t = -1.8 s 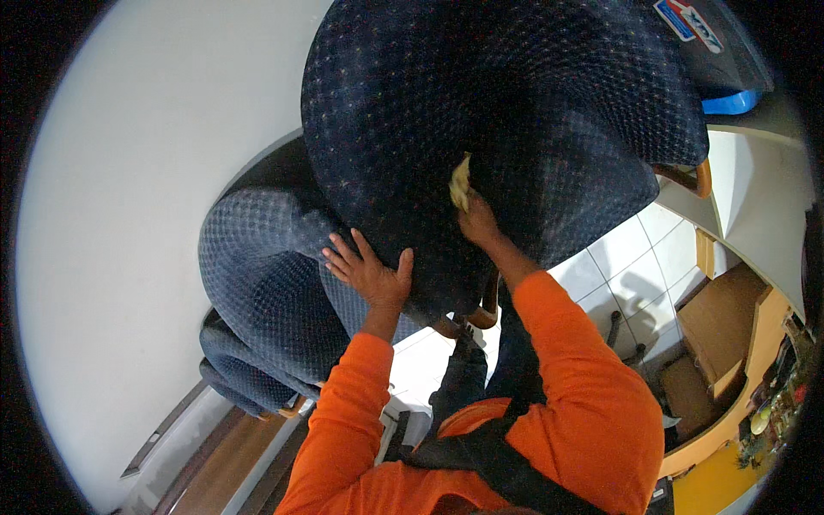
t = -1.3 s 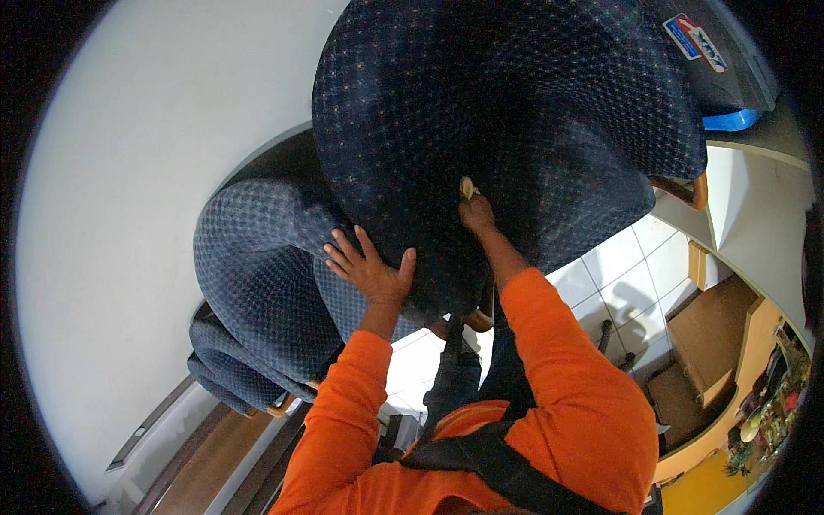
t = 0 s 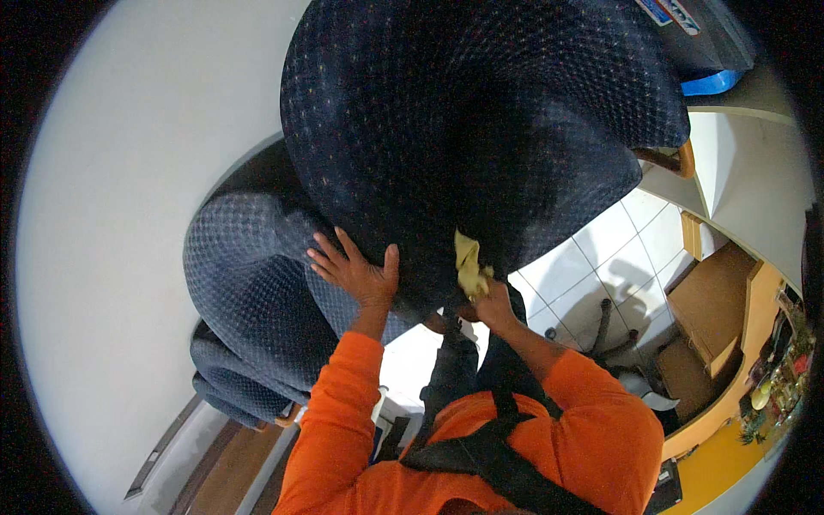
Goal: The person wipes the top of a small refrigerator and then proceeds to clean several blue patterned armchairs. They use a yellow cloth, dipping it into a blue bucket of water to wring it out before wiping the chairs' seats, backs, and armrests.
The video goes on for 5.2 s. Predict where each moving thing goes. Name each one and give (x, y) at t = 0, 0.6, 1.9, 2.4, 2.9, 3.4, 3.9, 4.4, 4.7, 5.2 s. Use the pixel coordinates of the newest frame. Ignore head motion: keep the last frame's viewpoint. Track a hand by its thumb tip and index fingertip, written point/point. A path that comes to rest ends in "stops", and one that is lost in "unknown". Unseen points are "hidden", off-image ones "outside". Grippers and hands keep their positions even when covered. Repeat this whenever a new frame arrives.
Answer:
yellow cloth: (470, 265) (482, 282) (397, 377) (336, 390) (313, 420) (302, 436) (271, 433) stops
left hand: (395, 245)/(337, 228) (395, 243)/(337, 227) (398, 421)/(392, 418) (420, 423)/(427, 420) (372, 444)/(380, 426) (343, 488)/(329, 476) (334, 462)/(335, 456) (324, 462)/(327, 457) (304, 475)/(305, 470) (297, 498)/(295, 489)
right hand: (472, 285)/(472, 273) (487, 284)/(483, 279) (395, 383)/(391, 366) (331, 397)/(332, 383) (307, 425)/(308, 414) (300, 441)/(299, 431) (272, 437)/(271, 430) (274, 441)/(275, 436) (271, 445)/(271, 439) (263, 439)/(268, 435)

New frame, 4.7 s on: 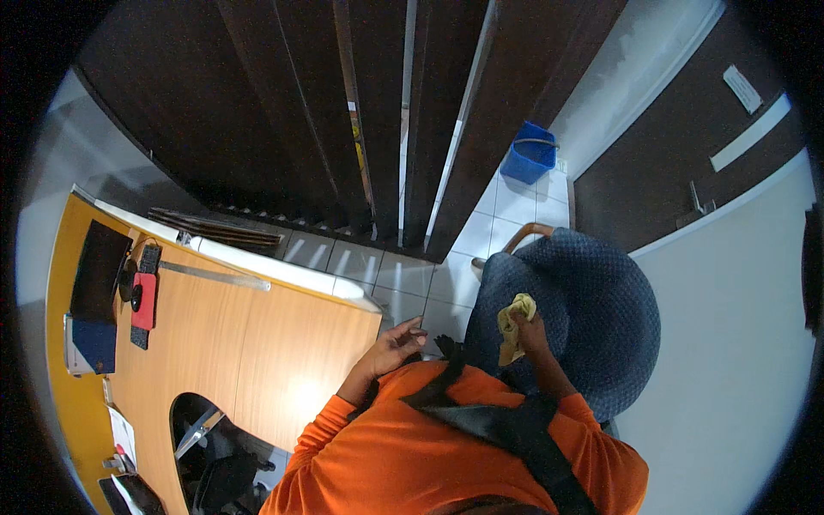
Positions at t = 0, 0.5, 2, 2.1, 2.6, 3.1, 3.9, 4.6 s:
yellow cloth: (514, 322) (518, 252) (533, 141) (539, 141) (574, 159) (573, 144) (533, 149) hidden
left hand: (421, 342)/(421, 320) (407, 245)/(421, 232) (401, 193)/(386, 200) (398, 198)/(382, 208) (451, 251)/(448, 270) (463, 145)/(456, 157) (534, 152)/(528, 158) (520, 180)/(515, 182)
right hand: (515, 310)/(517, 306) (528, 236)/(518, 241) (540, 129)/(531, 133) (547, 129)/(538, 134) (581, 148)/(575, 154) (573, 133)/(574, 140) (541, 152)/(537, 150) (522, 198)/(521, 194)

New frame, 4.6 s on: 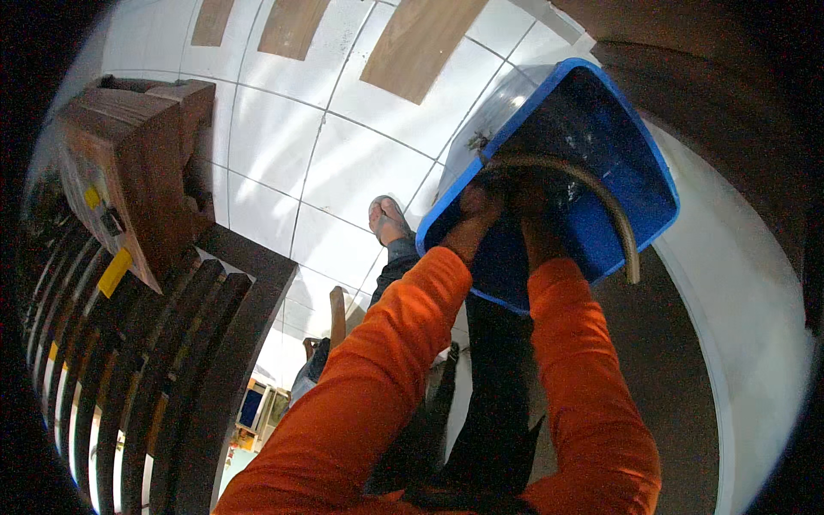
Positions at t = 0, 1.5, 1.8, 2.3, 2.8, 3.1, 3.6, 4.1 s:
yellow cloth: hidden (503, 187) (501, 241) (511, 241) (527, 236) (534, 283) (591, 276) (623, 275)
left hand: (502, 187)/(495, 173) (506, 209)/(512, 209) (498, 181)/(506, 187) (509, 200)/(513, 201) (529, 212)/(528, 197) (547, 256)/(554, 243) (587, 269)/(582, 250) (624, 285)/(605, 276)
right hand: (515, 180)/(524, 164) (517, 185)/(524, 170) (520, 210)/(525, 197) (516, 197)/(522, 184) (541, 209)/(529, 206) (543, 256)/(550, 231) (610, 239)/(580, 239) (636, 251)/(606, 244)

